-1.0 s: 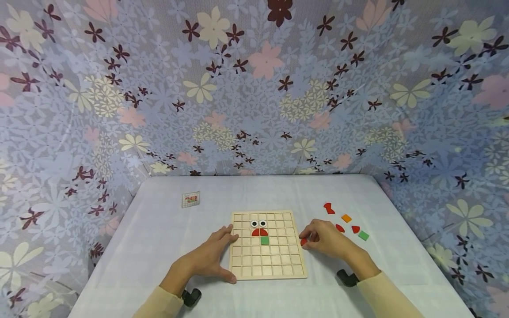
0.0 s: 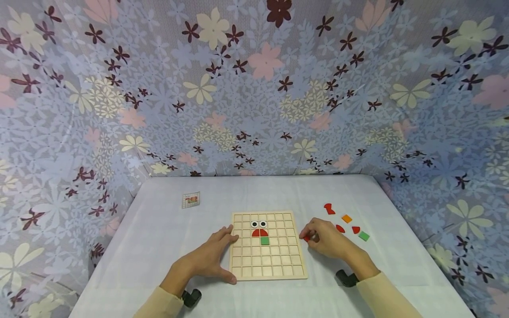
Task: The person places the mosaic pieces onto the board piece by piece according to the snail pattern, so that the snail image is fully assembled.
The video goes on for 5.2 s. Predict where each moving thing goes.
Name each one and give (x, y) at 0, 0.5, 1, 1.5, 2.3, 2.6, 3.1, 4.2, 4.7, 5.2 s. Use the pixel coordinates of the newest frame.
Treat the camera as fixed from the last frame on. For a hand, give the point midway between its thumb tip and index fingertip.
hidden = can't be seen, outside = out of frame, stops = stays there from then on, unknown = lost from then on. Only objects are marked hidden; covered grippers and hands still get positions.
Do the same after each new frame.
red quarter-circle mosaic piece: (306, 238) (306, 237) (300, 234) (281, 242) (266, 250) stops
right hand: (309, 240) (308, 239) (303, 237) (286, 245) (271, 253) (271, 251) (271, 250) (305, 216) (326, 207) (328, 210)

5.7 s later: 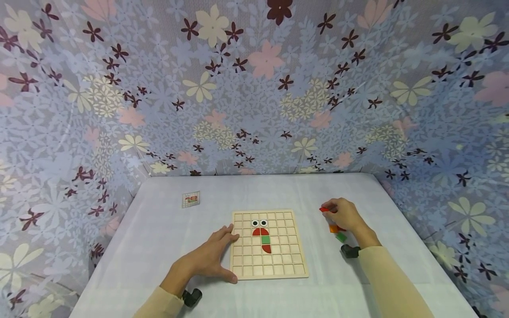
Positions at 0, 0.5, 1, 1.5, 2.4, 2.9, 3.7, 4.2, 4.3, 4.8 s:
red quarter-circle mosaic piece: (324, 209) (325, 210) (320, 209) (305, 215) (277, 228) stops
right hand: (328, 210) (329, 212) (322, 211) (309, 212) (283, 224) (280, 227) (279, 231) (291, 223) (296, 221) (325, 214)

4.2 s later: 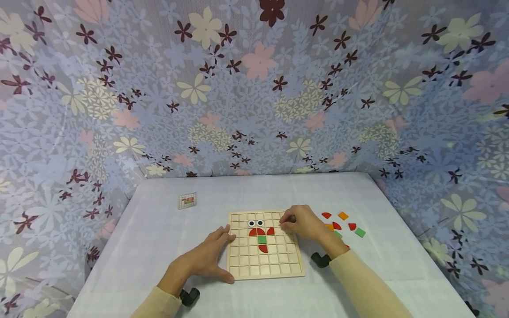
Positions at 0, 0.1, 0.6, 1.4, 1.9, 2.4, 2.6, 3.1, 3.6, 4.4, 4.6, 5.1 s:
red quarter-circle mosaic piece: (326, 216) (326, 216) (326, 216) (323, 215) (318, 215) (309, 216) (303, 219) (288, 228) (276, 238) (271, 241) stops
right hand: (287, 223) (292, 221) (321, 213) (325, 218) (320, 217) (313, 218) (309, 220) (296, 228) (284, 238) (279, 243) stops

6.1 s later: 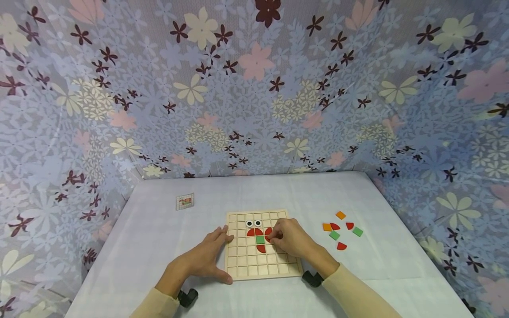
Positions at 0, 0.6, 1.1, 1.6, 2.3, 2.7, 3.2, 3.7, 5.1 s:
orange square mosaic piece: (327, 227) (327, 227) (327, 227) (327, 227) (327, 227) (326, 227) (326, 227) (324, 227) (284, 230)
right hand: (276, 240) (276, 239) (286, 234) (307, 225) (327, 227) (330, 228) (330, 228) (328, 227) (289, 229)

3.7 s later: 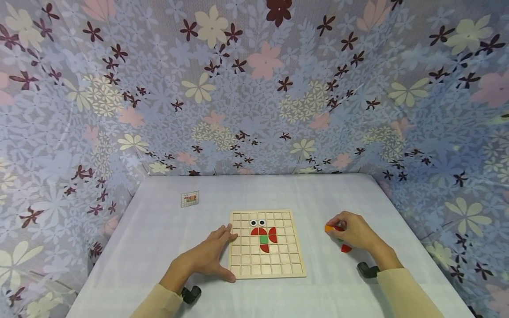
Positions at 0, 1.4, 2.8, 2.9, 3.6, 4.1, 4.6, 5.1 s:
orange square mosaic piece: (329, 229) (289, 230) (280, 231) stops
right hand: (333, 229) (293, 230) (286, 229) (286, 229) (286, 228) (297, 222) (318, 217) (341, 216)

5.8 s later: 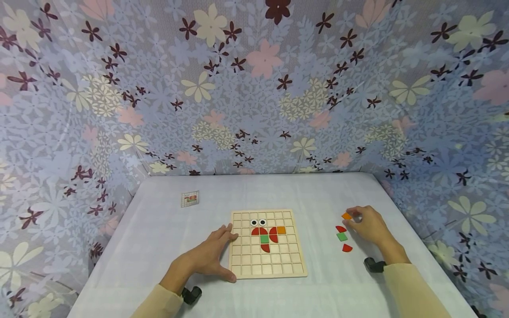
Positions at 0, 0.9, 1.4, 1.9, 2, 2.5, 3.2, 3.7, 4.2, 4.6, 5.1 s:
orange square mosaic piece: (347, 216) (346, 217) (344, 217) (336, 216) (333, 216) (317, 220) (293, 233) (286, 239) stops
right hand: (351, 217) (350, 217) (348, 218) (339, 217) (337, 217) (321, 220) (297, 233) (291, 240) stops

